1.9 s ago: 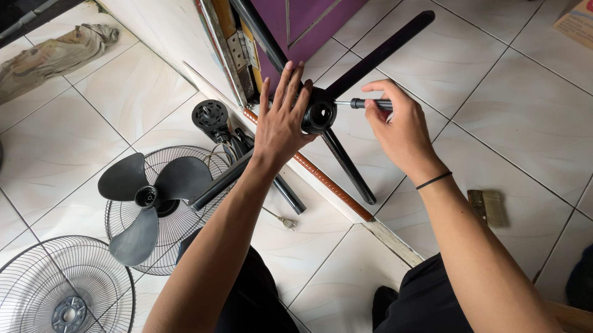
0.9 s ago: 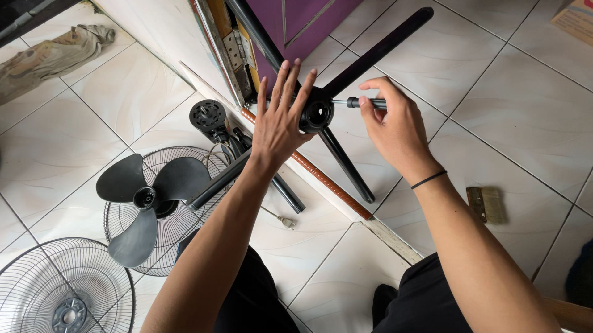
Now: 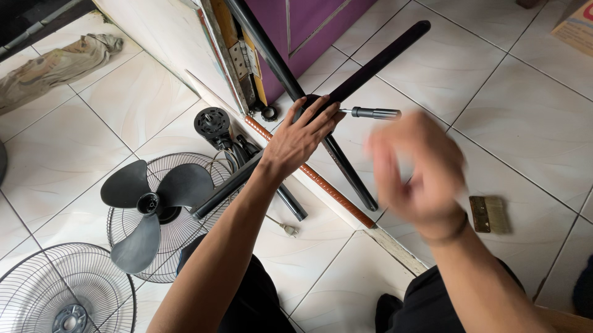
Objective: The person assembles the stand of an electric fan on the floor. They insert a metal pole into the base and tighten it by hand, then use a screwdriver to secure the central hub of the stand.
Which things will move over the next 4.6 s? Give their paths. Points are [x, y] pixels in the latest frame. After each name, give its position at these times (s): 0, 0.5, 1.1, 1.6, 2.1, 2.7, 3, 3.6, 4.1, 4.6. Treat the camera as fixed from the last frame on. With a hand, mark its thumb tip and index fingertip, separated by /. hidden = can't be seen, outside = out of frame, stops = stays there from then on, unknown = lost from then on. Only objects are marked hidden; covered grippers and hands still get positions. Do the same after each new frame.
left hand: [319, 133]/[343, 110] [317, 133]/[343, 111] [318, 134]/[340, 110] [323, 146]/[328, 93] [325, 148]/[324, 94] [328, 148]/[323, 92] [327, 149]/[323, 92] [327, 148]/[322, 90] [329, 146]/[322, 90] [328, 149]/[322, 85]
right hand: [377, 137]/[378, 131] [346, 194]/[349, 179] [366, 112]/[375, 130] [367, 103]/[366, 108] [371, 111]/[369, 106] [373, 109]/[370, 103] [376, 106]/[371, 101] [376, 107]/[372, 97] [376, 108]/[370, 107] [373, 106]/[373, 111]

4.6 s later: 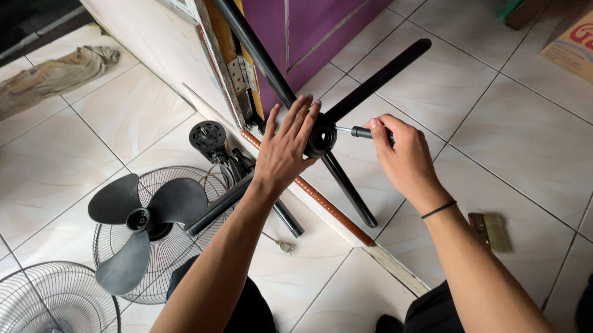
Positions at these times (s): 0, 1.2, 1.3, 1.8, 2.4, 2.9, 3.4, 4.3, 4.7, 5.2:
right hand: [369, 124]/[369, 128] [369, 126]/[363, 117] [366, 123]/[361, 119] [365, 122]/[361, 125] [365, 124]/[364, 127] [367, 128]/[364, 122] [364, 126]/[361, 126] [366, 126]/[361, 122] [365, 126]/[362, 116] [369, 126]/[362, 122]

